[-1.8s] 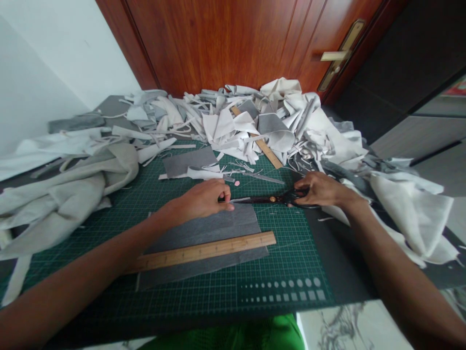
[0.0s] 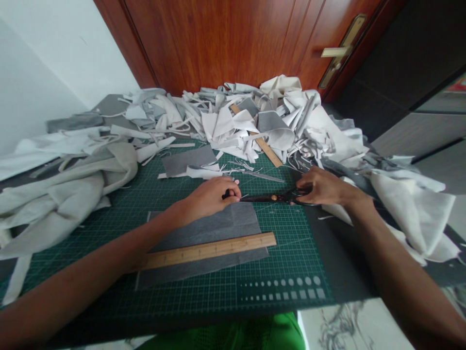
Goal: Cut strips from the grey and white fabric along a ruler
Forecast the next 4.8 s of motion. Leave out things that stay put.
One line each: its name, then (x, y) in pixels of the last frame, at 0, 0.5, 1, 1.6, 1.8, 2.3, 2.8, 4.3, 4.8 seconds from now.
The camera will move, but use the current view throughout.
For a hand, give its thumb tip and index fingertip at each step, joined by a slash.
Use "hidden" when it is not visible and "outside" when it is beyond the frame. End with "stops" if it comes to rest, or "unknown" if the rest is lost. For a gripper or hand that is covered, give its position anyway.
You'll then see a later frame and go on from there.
left hand: (236, 198)/(237, 202) (233, 193)/(231, 200) (238, 198)/(237, 202) (237, 197)/(235, 203) (237, 197)/(238, 201) (238, 197)/(236, 204) (239, 195)/(239, 202) (246, 193)/(245, 197) (248, 194)/(249, 198)
right hand: (292, 201)/(311, 197) (291, 203)/(306, 198) (291, 204)/(306, 199) (292, 204)/(306, 200) (291, 204)/(306, 200) (290, 205)/(305, 199) (290, 204)/(305, 198) (288, 205)/(305, 199) (284, 206)/(302, 200)

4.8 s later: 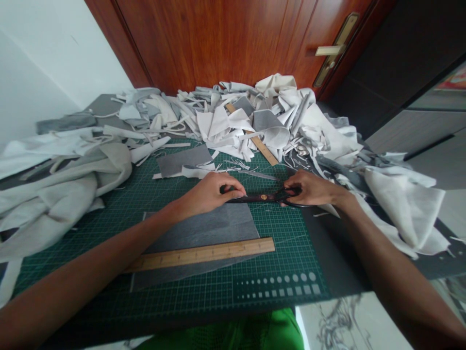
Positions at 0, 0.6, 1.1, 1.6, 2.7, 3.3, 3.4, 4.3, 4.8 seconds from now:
black tailor scissors: (264, 196) (260, 198) (262, 201) (261, 202) (253, 201) stops
thin grey fabric strip: hidden (241, 195) (232, 199) (229, 198) (230, 198) (229, 197) (229, 197) (227, 196) (225, 195)
left hand: (243, 193)/(245, 197) (245, 193)/(246, 199) (239, 190)/(240, 193) (233, 190)/(234, 192) (237, 187)/(235, 190) (235, 184)/(234, 188) (235, 183)/(234, 187) (236, 179)/(231, 183) (233, 175)/(230, 179)
right hand: (280, 204)/(297, 198) (276, 204)/(295, 200) (278, 206)/(299, 202) (280, 207)/(299, 203) (271, 209)/(292, 201) (271, 205)/(294, 196) (271, 205)/(294, 196) (267, 208)/(288, 199) (269, 204)/(290, 198)

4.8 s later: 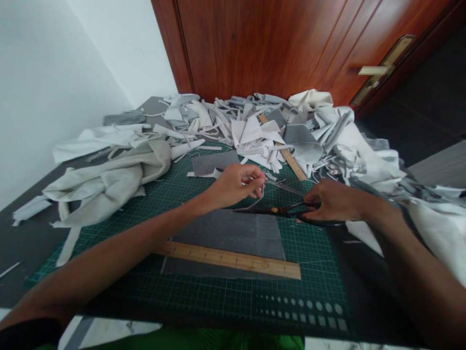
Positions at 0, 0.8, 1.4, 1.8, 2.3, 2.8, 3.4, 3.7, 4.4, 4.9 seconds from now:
black tailor scissors: (275, 210) (275, 210) (274, 191) (274, 186) stops
grey rectangular fabric piece: (226, 242) (227, 242) (226, 238) (226, 238) (228, 238) (226, 238) (224, 244) (222, 249) (228, 257) (227, 257)
wooden ruler: (224, 259) (224, 259) (224, 259) (224, 259) (221, 258) (217, 238) (213, 226) (202, 252) (219, 269) (220, 269)
thin grey fabric strip: (258, 201) (254, 189) (235, 164) (210, 165) (181, 165) stops
left hand: (267, 183)/(262, 187) (263, 176)/(260, 179) (236, 158)/(236, 161) (199, 166)/(206, 171) (229, 272)/(236, 257) (225, 242)/(231, 239) (227, 226)/(227, 222) (223, 226)/(213, 232) (218, 270)/(234, 260) (214, 260)/(231, 253)
right hand: (297, 218)/(321, 216) (302, 212)/(323, 215) (297, 195)/(313, 199) (293, 189)/(305, 192) stops

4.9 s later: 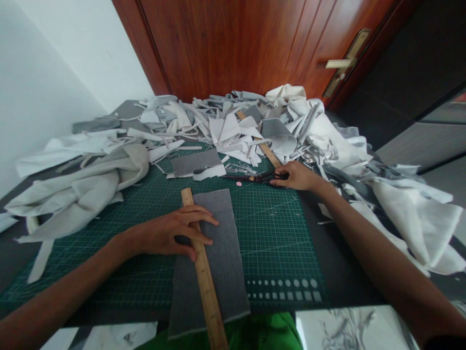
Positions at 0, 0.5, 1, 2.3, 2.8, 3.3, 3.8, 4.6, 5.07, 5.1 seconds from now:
black tailor scissors: (252, 178) (252, 178) (252, 178) (258, 173) (268, 173) stops
grey rectangular fabric piece: (210, 253) (213, 251) (221, 245) (221, 244) stops
wooden ruler: (202, 264) (209, 242) (209, 234) (208, 236) (210, 234) (221, 223) (224, 228) (222, 231) stops
small pink chalk: (239, 183) (239, 183) (239, 183) (239, 183) (239, 183) (239, 183) (244, 183) (240, 185) (201, 217) (200, 217)
left hand: (197, 257)/(213, 248) (199, 240)/(209, 231) (204, 235)/(211, 227) (207, 242)/(211, 227) (200, 243)/(208, 219) (208, 227)/(221, 209) (200, 233)/(210, 227) (196, 239)/(202, 236) (193, 240)/(194, 244) (193, 240)/(194, 245)
right hand: (270, 183)/(283, 183) (270, 183)/(284, 183) (270, 183)/(283, 183) (274, 177)/(283, 177) (285, 179)/(297, 178) (291, 175)/(292, 175) (246, 185)/(248, 184) (245, 185)/(247, 187) (207, 220)/(211, 223) (206, 223)/(209, 225)

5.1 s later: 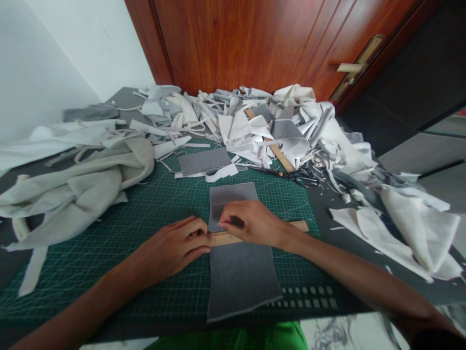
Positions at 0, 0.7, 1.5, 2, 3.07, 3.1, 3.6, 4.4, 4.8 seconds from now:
wooden ruler: (235, 235) (235, 237) (236, 236) (235, 236) (234, 237) (233, 236) (235, 236) (238, 245) (238, 245)
small pink chalk: (220, 222) (210, 233) (216, 232) (227, 231) (260, 225) (260, 225) (277, 221) (276, 198) (276, 198)
left hand: (208, 245)/(207, 249) (204, 246)/(210, 254) (205, 245)/(211, 249) (205, 245)/(209, 249) (202, 246)/(208, 250) (202, 246)/(208, 250) (201, 245)/(206, 249) (199, 249)/(214, 247) (205, 242)/(219, 234)
right hand: (221, 227)/(225, 230) (212, 235)/(212, 237) (220, 233)/(225, 236) (230, 232)/(232, 236) (263, 227)/(265, 229) (264, 227)/(266, 229) (278, 222)/(281, 224) (305, 180)/(299, 172) (302, 182)/(302, 177)

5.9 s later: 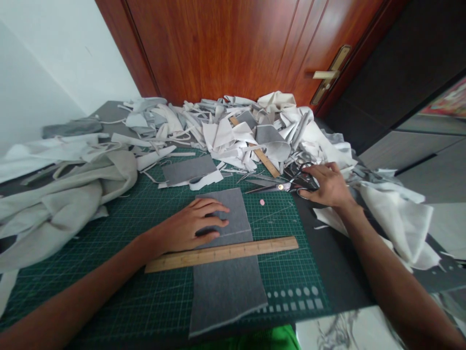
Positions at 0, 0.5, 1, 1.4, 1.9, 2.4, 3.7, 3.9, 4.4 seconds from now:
black tailor scissors: (282, 187) (280, 200) (270, 202) (268, 204) (268, 204) (268, 203) (265, 203) stops
grey rectangular fabric piece: (225, 254) (214, 243) stops
left hand: (218, 233)/(228, 228) (204, 221)/(214, 219) (209, 221)/(217, 215) (205, 215)/(222, 215) (207, 216)/(221, 214) (216, 234)/(232, 220) (215, 229)/(232, 221) (216, 229)/(232, 221) (214, 228)/(229, 223)
right hand: (298, 188)/(299, 172) (295, 195)/(300, 179) (286, 195)/(292, 182) (286, 195)/(289, 182) (292, 187)/(289, 183) (291, 189)/(288, 181) (287, 194)/(286, 187) stops

